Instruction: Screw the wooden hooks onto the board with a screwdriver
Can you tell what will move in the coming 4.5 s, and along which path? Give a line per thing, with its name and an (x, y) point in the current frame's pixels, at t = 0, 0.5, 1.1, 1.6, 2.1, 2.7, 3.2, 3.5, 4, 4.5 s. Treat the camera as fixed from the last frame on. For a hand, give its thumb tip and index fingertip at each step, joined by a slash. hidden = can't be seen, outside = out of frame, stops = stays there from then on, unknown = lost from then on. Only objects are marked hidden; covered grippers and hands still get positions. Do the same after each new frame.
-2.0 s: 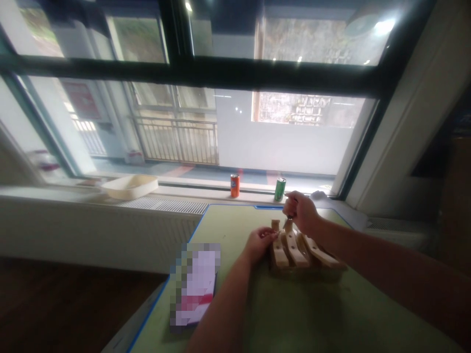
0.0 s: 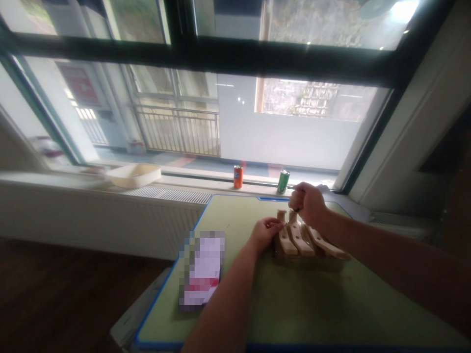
black-handled screwdriver: (293, 209) (292, 209) (291, 209) (284, 202) (284, 199) (282, 200) (285, 198) (288, 198) (289, 200) (291, 201)
right hand: (293, 187)/(309, 195) (294, 186)/(308, 195) (293, 184)/(306, 193) (282, 194)/(278, 189) (283, 191)/(281, 194) (278, 190)/(281, 194) (277, 187)/(288, 192) (284, 186)/(285, 191) (286, 188)/(290, 192) (287, 189)/(298, 196)

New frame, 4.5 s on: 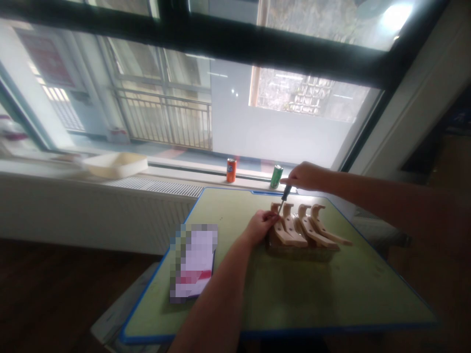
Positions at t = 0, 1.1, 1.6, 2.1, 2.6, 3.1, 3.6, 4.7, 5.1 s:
black-handled screwdriver: (286, 194) (284, 201) (283, 202) (283, 202) (282, 202) (280, 203) (281, 202) (283, 194) (283, 197)
left hand: (279, 217)/(280, 218) (278, 216)/(279, 216) (277, 215)/(280, 212) (274, 215)/(279, 210) (275, 216)/(280, 210) (274, 215)/(280, 210) (275, 216)/(281, 210) (274, 214)/(276, 208) (275, 213)/(276, 207)
right hand: (282, 182)/(292, 189) (281, 177)/(292, 185) (279, 179)/(289, 186) (277, 180)/(286, 187) (276, 180)/(285, 187) (274, 182)/(286, 188) (278, 182)/(291, 188) (279, 183)/(276, 182) (280, 184)/(285, 189)

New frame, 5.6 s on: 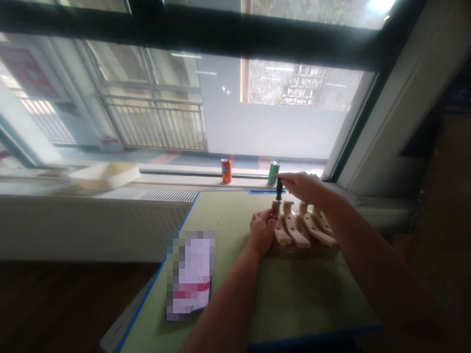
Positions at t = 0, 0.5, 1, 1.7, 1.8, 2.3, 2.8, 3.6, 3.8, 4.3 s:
left hand: (272, 218)/(277, 209) (272, 219)/(278, 209) (272, 219)/(278, 210) (271, 213)/(275, 209) (270, 214)/(274, 210) (269, 181)/(264, 175) (276, 190)/(278, 190) (277, 199)/(278, 198) stops
right hand: (283, 180)/(275, 178) (276, 185)/(282, 184) (282, 180)/(281, 184) (282, 178)/(276, 181) (280, 179)/(278, 182) (274, 178)/(281, 186) (275, 180)/(269, 178) (271, 186)/(271, 184) (272, 184)/(272, 186) (271, 186)/(279, 185)

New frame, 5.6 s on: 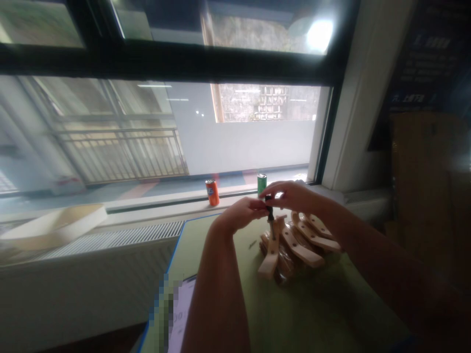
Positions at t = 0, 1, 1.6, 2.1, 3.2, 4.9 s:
black-handled screwdriver: (270, 213) (272, 212) (274, 208) (272, 208) (273, 210) (333, 211)
left hand: (268, 213)/(272, 210) (275, 216)/(277, 209) (276, 217)/(276, 211) (276, 219)/(277, 216) (273, 217)/(274, 217) (257, 241)/(256, 248)
right hand: (268, 204)/(262, 198) (263, 203)/(281, 207) (265, 206)/(285, 206) (274, 208)/(281, 210) (269, 206)/(270, 206) (323, 205)/(324, 213)

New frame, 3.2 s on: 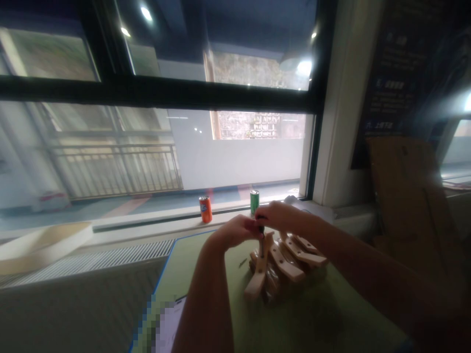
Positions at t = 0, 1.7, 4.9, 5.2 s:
black-handled screwdriver: (261, 227) (319, 228) (309, 236) (311, 234)
curved wooden hook: (261, 268) (261, 268) (274, 270) (273, 270)
small metal screw: (243, 262) hidden (273, 269) (273, 268)
left hand: (261, 235)/(262, 235) (247, 260)/(246, 267) (276, 269)/(274, 266) (277, 269)/(274, 266)
right hand: (257, 224)/(259, 224) (310, 222)/(312, 229) (305, 235)/(306, 237) unknown

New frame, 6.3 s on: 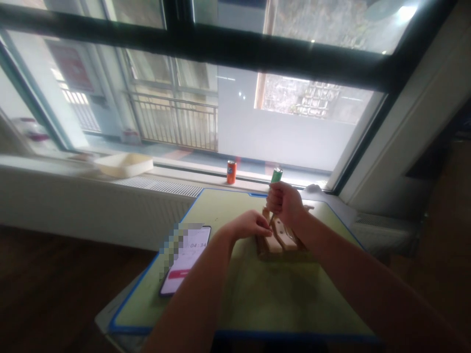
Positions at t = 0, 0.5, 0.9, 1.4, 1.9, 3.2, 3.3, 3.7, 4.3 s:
black-handled screwdriver: (273, 213) (272, 217) (270, 217) (269, 218) (268, 219) (280, 206) stops
left hand: (272, 236)/(270, 233) (273, 237)/(269, 234) (272, 237)/(270, 235) (271, 237)/(270, 236) (271, 237)/(271, 236) (284, 214)/(285, 212) (283, 214)/(285, 214) (285, 216)/(281, 209) (284, 215)/(282, 209)
right hand: (271, 186)/(285, 195) (269, 189)/(283, 197) (265, 191)/(281, 197) (262, 193)/(278, 199) (260, 193)/(276, 199) (276, 196)/(283, 204) (280, 197)/(279, 201) (282, 198)/(288, 204) (281, 195)/(286, 203)

